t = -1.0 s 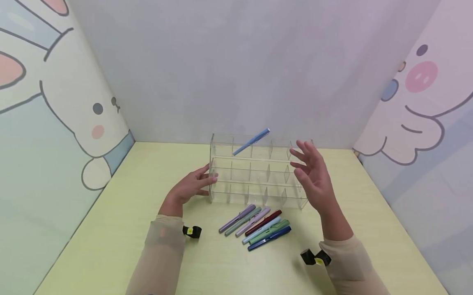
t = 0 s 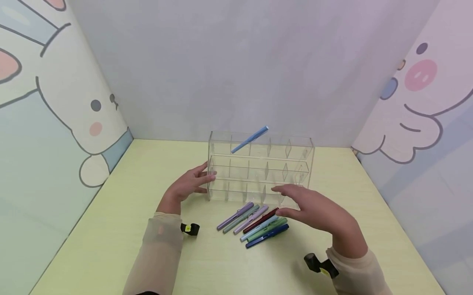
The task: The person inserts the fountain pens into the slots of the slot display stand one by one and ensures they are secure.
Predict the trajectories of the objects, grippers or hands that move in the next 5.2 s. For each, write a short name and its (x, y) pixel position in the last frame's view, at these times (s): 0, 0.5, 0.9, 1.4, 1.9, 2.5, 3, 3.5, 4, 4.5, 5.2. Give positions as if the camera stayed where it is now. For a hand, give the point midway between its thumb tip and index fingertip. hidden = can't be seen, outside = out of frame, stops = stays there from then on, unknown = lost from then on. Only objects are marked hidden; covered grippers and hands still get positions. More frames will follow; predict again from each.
dark navy fountain pen: (268, 236) (268, 236) (268, 236) (267, 237) (265, 238) (269, 238) (276, 224) (269, 204) (268, 197) (266, 202) (270, 201)
right hand: (276, 204) (280, 214) (281, 222) (284, 228) (282, 232) (287, 235) (284, 220) (274, 200) (274, 191) (267, 193) (268, 185)

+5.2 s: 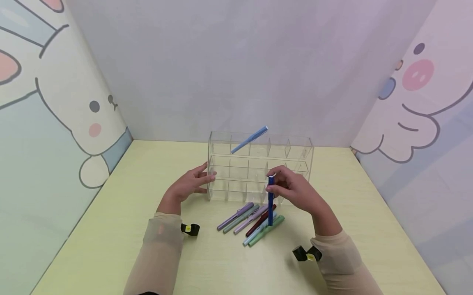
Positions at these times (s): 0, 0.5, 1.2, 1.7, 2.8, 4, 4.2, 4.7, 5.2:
dark navy fountain pen: (271, 201) (275, 191) (284, 164) (288, 131) (271, 140) stops
right hand: (268, 185) (275, 172) (297, 148) (303, 115) (283, 128) (280, 134) (281, 133) (296, 127) (305, 148)

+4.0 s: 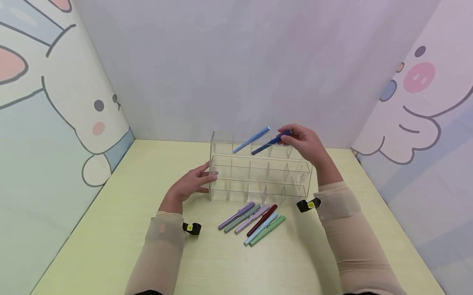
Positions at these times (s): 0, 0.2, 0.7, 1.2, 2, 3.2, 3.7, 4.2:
right hand: (282, 134) (283, 134) (298, 128) (307, 148) (296, 170) (274, 202) (274, 204) (278, 216)

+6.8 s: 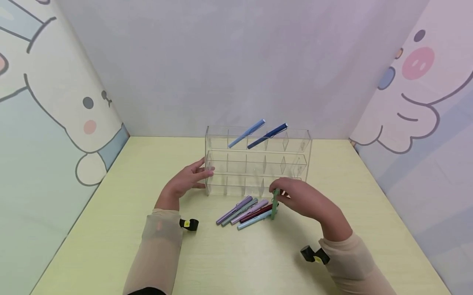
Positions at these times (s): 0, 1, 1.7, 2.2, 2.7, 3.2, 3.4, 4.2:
light green fountain pen: (275, 204) (270, 195) (276, 184) (287, 170) (306, 132) (307, 119) (300, 125) (288, 135)
right hand: (273, 199) (273, 189) (282, 171) (293, 153) (318, 112) (323, 101) (316, 107) (305, 121)

